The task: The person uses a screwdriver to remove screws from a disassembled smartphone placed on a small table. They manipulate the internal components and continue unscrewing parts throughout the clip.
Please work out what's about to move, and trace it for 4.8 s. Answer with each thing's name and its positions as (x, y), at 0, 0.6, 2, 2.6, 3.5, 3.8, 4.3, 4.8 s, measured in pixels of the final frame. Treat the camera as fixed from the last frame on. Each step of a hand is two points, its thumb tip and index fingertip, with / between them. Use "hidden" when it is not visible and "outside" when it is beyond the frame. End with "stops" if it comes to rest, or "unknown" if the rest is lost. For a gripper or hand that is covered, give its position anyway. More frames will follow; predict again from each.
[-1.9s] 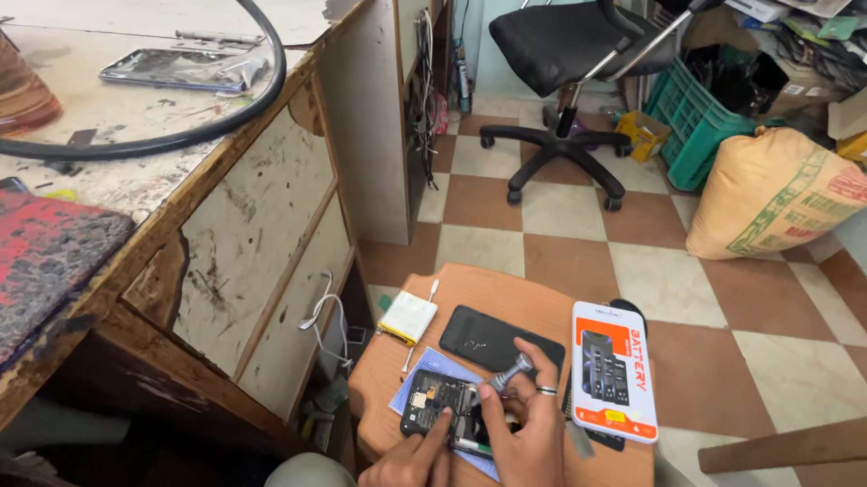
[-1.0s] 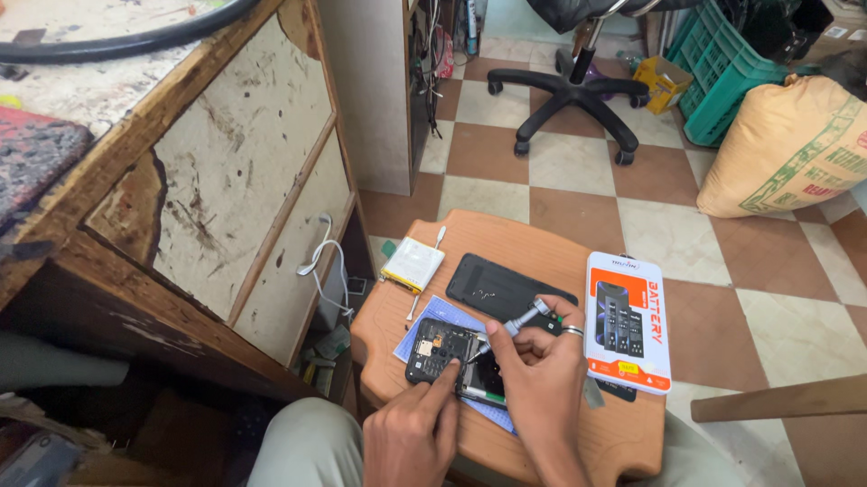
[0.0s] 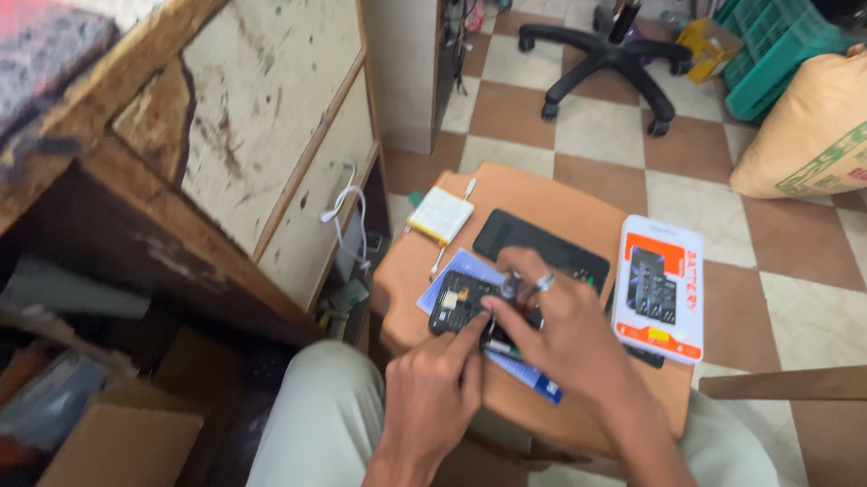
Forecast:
silver precision screwdriver: (505, 294) (506, 279) (500, 302) (558, 246) (549, 323) (548, 326) (548, 325) (494, 320)
left hand: (472, 348)/(481, 314) (473, 344)/(478, 313) (475, 346)/(473, 323) (472, 343)/(472, 322) (469, 332)/(469, 319) (471, 339)/(472, 322) (472, 351)/(477, 330) (475, 347)/(473, 338)
right hand: (487, 302)/(505, 265) (488, 292)/(490, 253) (489, 298)/(499, 282) (545, 248)/(563, 239) (528, 325)/(576, 312) (527, 328)/(574, 315) (525, 327)/(572, 315) (478, 325)/(493, 308)

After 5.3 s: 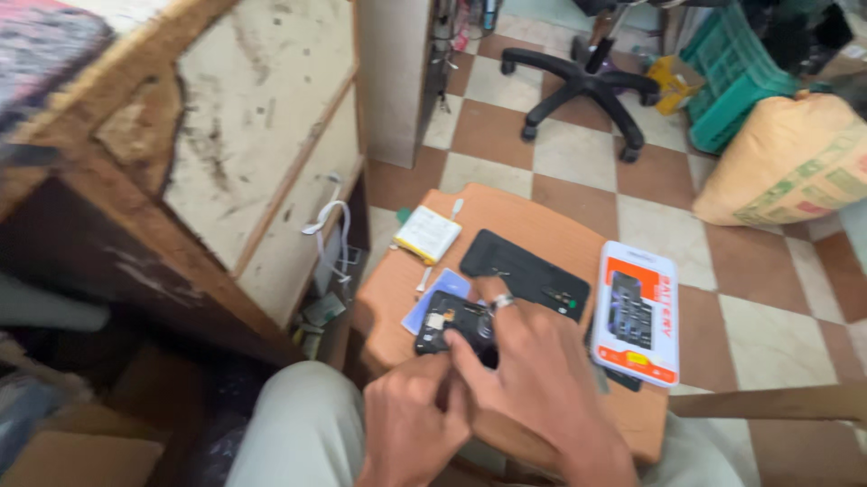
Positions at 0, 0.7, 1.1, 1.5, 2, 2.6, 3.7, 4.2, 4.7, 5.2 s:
silver precision screwdriver: (484, 329) (482, 334) (483, 340) (549, 311) (550, 278) (517, 327) (509, 331) (510, 331) (509, 329) (515, 326)
left hand: (459, 370)/(451, 375) (457, 362)/(444, 314) (458, 367)/(412, 290) (457, 371)/(412, 289) (453, 366)/(419, 293) (455, 347)/(440, 316) (445, 344)/(443, 329) (440, 346)/(441, 325) (436, 343)/(438, 324) (434, 342)/(434, 324)
right hand: (459, 338)/(479, 296) (472, 340)/(476, 303) (467, 346)/(473, 307) (518, 301)/(541, 295) (542, 273)/(564, 268) (507, 325)/(539, 316) (501, 328)/(533, 322) (504, 326)/(536, 316) (497, 325)/(528, 318) (497, 331)/(540, 313)

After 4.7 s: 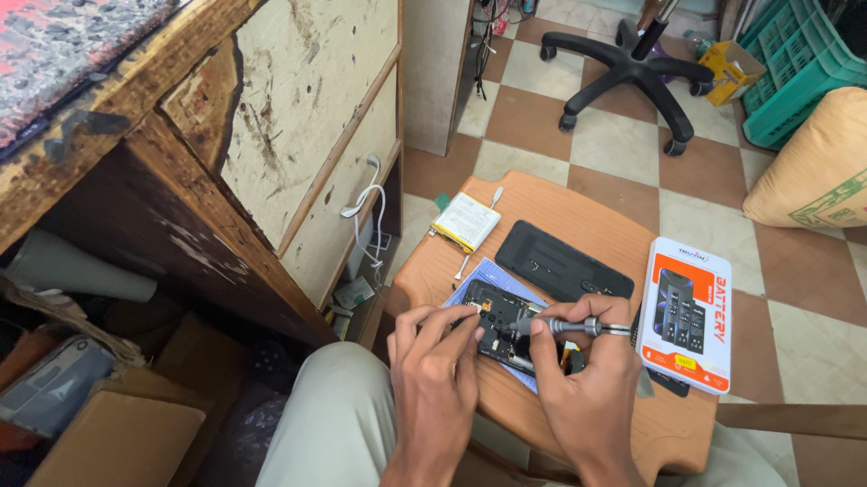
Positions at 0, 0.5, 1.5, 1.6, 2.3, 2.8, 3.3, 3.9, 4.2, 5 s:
silver precision screwdriver: (551, 326) (559, 324) (551, 342) (552, 342) (551, 343) (552, 343) (553, 340) (523, 353) (486, 333) (502, 340)
opened black smartphone with exposed internals: (520, 334) (516, 332) (519, 331) (520, 330) (520, 331) (521, 332) (522, 331) (532, 336) (521, 339) (526, 352)
left hand: (475, 335)/(477, 317) (472, 335)/(473, 317) (472, 330)/(471, 312) (472, 330)/(470, 312) (474, 331)/(472, 313) (475, 332)/(471, 313) (474, 330)/(470, 313) (473, 345)/(469, 331) (470, 356)/(468, 337) (476, 354)/(468, 339)
right hand: (539, 321)/(573, 317) (539, 327)/(586, 312) (523, 350)/(579, 333) (522, 350)/(577, 334) (524, 353)/(578, 334) (525, 353)/(578, 333) (524, 347)/(579, 330) (507, 352)/(535, 352) (485, 356)/(487, 307) (488, 349)/(488, 307)

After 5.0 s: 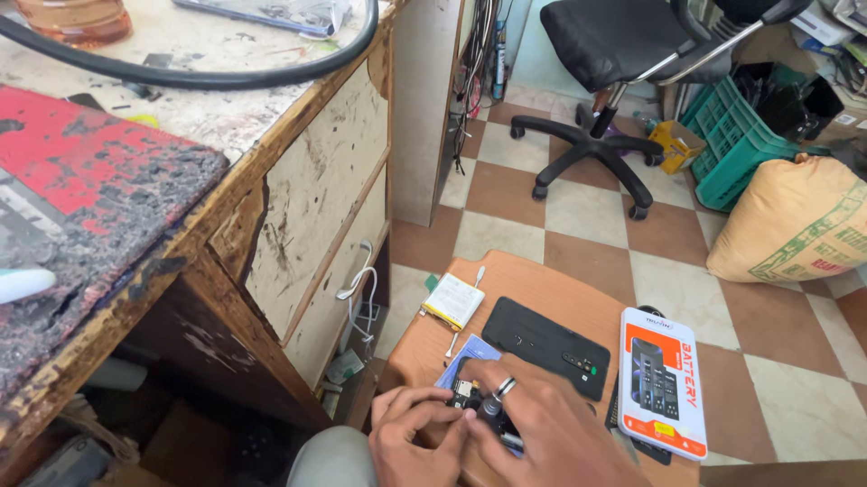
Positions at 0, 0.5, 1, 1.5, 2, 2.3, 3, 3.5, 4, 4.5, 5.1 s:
silver precision screwdriver: (486, 407) (493, 406) (492, 404) (519, 400) (518, 401) (522, 402) (519, 370) (524, 358) (516, 359) stops
left hand: (465, 419)/(457, 405) (468, 418)/(456, 405) (467, 416)/(456, 405) (471, 415)/(457, 407) (470, 416)/(460, 406) (469, 415)/(458, 407) (473, 415)/(442, 366) (460, 407)/(448, 377) stops
right hand: (474, 416)/(472, 377) (477, 409)/(482, 367) (478, 405)/(490, 387) (507, 392)/(529, 393) (504, 394)/(526, 393) (504, 393)/(529, 395) (498, 368)/(522, 358) (505, 349)/(545, 345) (497, 348)/(535, 348) stops

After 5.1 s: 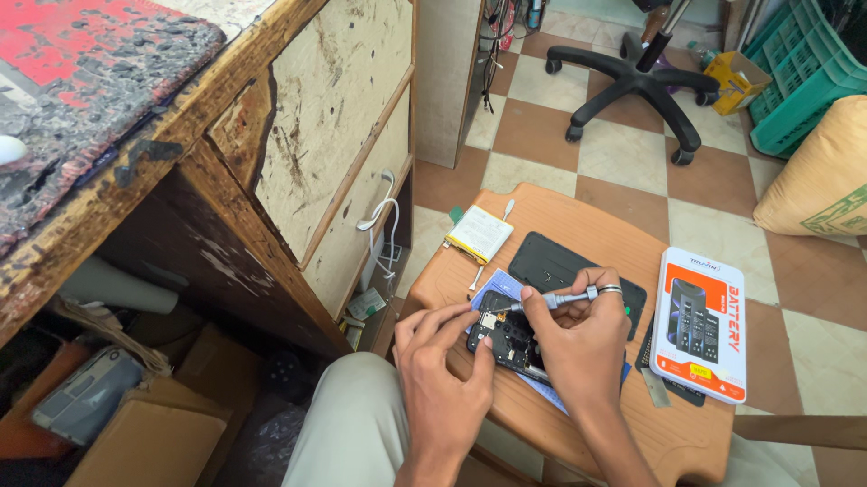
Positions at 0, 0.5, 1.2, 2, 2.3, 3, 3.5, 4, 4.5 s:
silver precision screwdriver: (549, 300) (507, 290) (509, 276) (501, 294) (504, 291) (503, 291) (499, 294) (503, 294) (505, 289)
right hand: (527, 288)/(569, 288) (485, 293)/(489, 257) (492, 290)/(487, 255) (485, 301)/(481, 243) (488, 302)/(488, 243) (482, 288)/(490, 250) (489, 296)/(491, 273) (490, 297)/(495, 277) (493, 278)/(508, 274)

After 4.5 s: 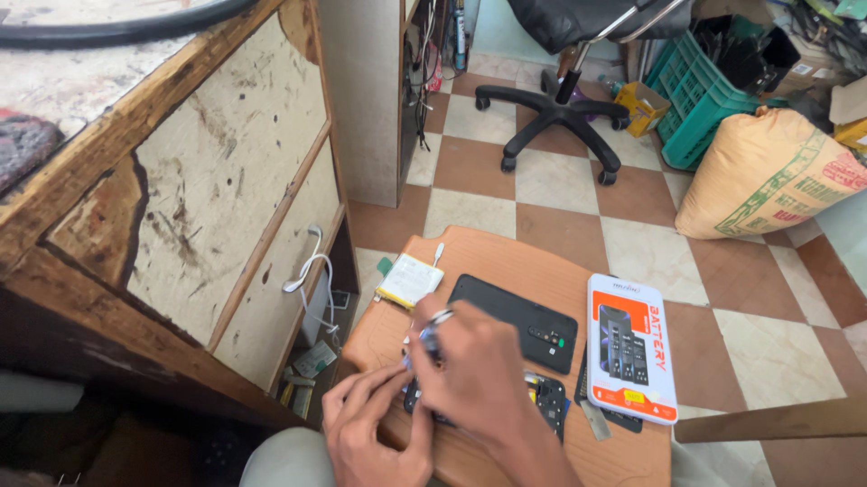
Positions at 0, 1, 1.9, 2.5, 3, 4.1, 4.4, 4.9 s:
silver precision screwdriver: (429, 340) (540, 320) (500, 353) (479, 366) stops
opened black smartphone with exposed internals: (480, 399) (477, 393) (482, 388) (468, 388) stops
left hand: (422, 401)/(409, 369) (408, 401)/(407, 373) (405, 395)/(412, 373) (408, 398)/(407, 376) stops
right hand: (417, 330)/(430, 324) (525, 305)/(552, 316) (476, 340)/(516, 339) (458, 353)/(496, 352) stops

